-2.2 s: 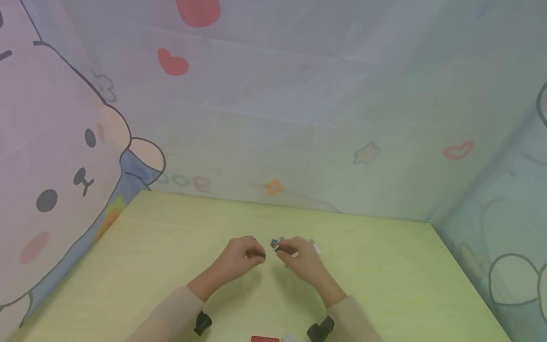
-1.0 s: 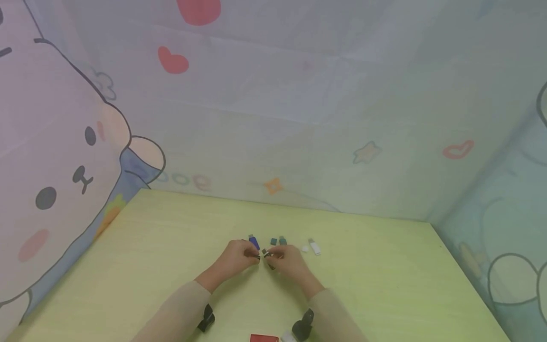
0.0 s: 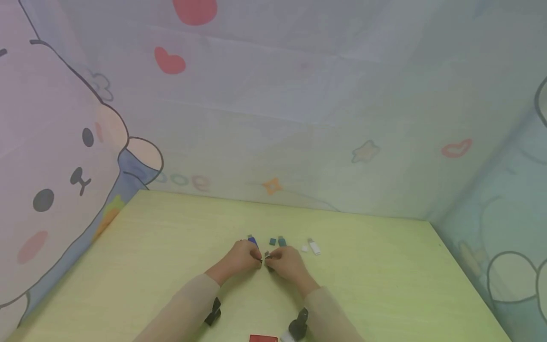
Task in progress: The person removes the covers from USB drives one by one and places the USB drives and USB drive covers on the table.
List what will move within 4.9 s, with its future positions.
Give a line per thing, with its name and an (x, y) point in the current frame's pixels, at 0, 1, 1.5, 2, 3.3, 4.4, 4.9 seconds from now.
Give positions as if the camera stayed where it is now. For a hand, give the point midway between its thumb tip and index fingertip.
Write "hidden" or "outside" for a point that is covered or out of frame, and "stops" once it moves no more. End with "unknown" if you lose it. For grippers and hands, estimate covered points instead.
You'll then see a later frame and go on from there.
left hand: (260, 257) (261, 256) (262, 257) (262, 257) (267, 264) (260, 307) (257, 321)
right hand: (266, 255) (267, 254) (268, 254) (268, 254) (271, 263) (264, 309) (262, 320)

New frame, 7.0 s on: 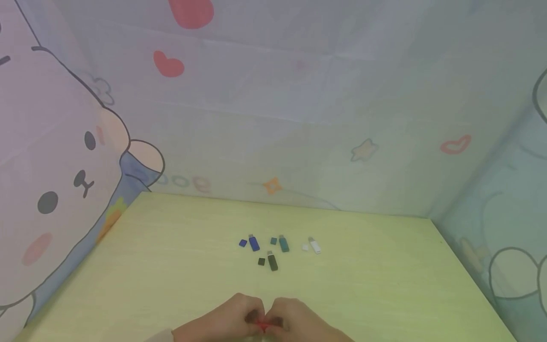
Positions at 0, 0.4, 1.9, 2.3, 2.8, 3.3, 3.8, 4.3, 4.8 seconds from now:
red USB drive: (270, 325) (275, 324) (279, 332) (280, 331) (281, 328) (281, 322) (292, 298) (301, 267) (301, 254)
red USB cover: (259, 324) (261, 322) (266, 330) (266, 329) (266, 326) (264, 321) (266, 301) (270, 277) (278, 260)
left hand: (262, 320) (267, 318) (270, 324) (269, 323) (269, 321) (268, 316) (268, 298) (272, 275) (279, 258)
right hand: (262, 319) (264, 319) (266, 326) (267, 326) (270, 321) (274, 316) (286, 293) (294, 264) (295, 252)

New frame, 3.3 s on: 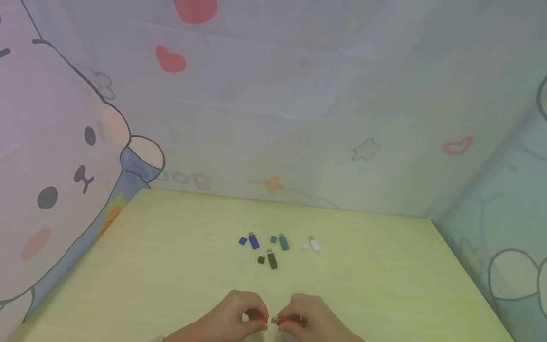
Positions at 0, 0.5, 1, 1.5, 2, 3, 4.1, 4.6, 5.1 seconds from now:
red USB drive: (281, 320) (292, 297) (302, 266) (302, 253) (301, 247) (303, 252) (304, 260) stops
red USB cover: (264, 319) (266, 300) (270, 275) (279, 259) (285, 251) (290, 254) (293, 257) stops
left hand: (268, 314) (268, 296) (273, 274) (279, 257) (285, 249) (290, 250) (292, 256) stops
right hand: (274, 315) (286, 292) (294, 263) (296, 250) (295, 243) (298, 243) (298, 250) stops

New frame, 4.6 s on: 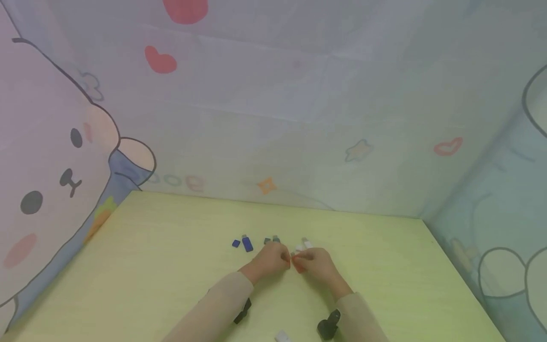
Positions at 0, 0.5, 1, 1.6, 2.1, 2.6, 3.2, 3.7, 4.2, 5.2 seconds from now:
left hand: (286, 258) (287, 259) (287, 258) (286, 258) (283, 252) (290, 249) (291, 285) (284, 309) (282, 319) (278, 325)
right hand: (291, 253) (291, 256) (292, 257) (292, 257) (298, 251) (301, 252) (294, 284) (286, 315) (286, 321) unknown

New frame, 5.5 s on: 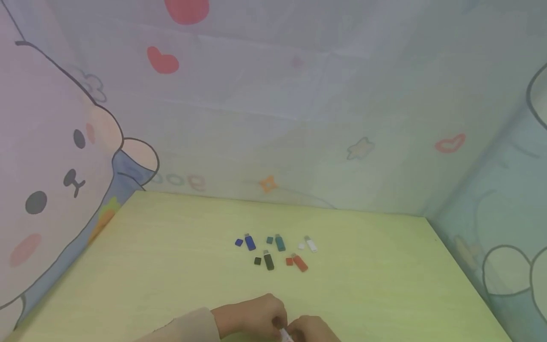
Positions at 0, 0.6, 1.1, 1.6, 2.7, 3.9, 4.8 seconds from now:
white USB drive: (288, 338) (288, 328) (287, 315) (280, 321) (274, 334) (274, 312) (259, 274)
white USB cover: (283, 332) (282, 322) (278, 310) (270, 318) (265, 330) (257, 310) (245, 285)
left hand: (280, 324) (279, 315) (278, 306) (273, 315) (267, 325) (260, 304) (248, 280)
right hand: (285, 329) (280, 319) (275, 305) (266, 314) (261, 326) (266, 304) (256, 269)

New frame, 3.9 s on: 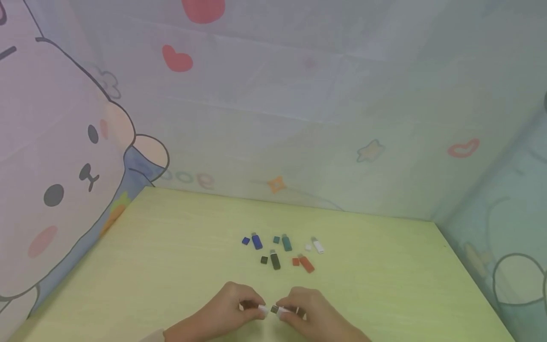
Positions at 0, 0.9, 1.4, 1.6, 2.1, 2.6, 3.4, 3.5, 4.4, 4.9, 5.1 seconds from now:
white USB drive: (281, 311) (266, 273) (259, 272) (258, 274) (255, 279) (253, 282) (254, 282) (253, 282) (257, 285) stops
white USB cover: (264, 309) (253, 283) (246, 280) (244, 281) (242, 285) stops
left hand: (267, 303) (256, 279) (249, 276) (246, 277) (243, 279) (243, 283) (244, 280) (244, 280) (244, 271) (258, 273) (266, 281)
right hand: (273, 303) (263, 268) (256, 268) (255, 268) (254, 273) (252, 275) (252, 273) (252, 273) (257, 267) (269, 269) (274, 276)

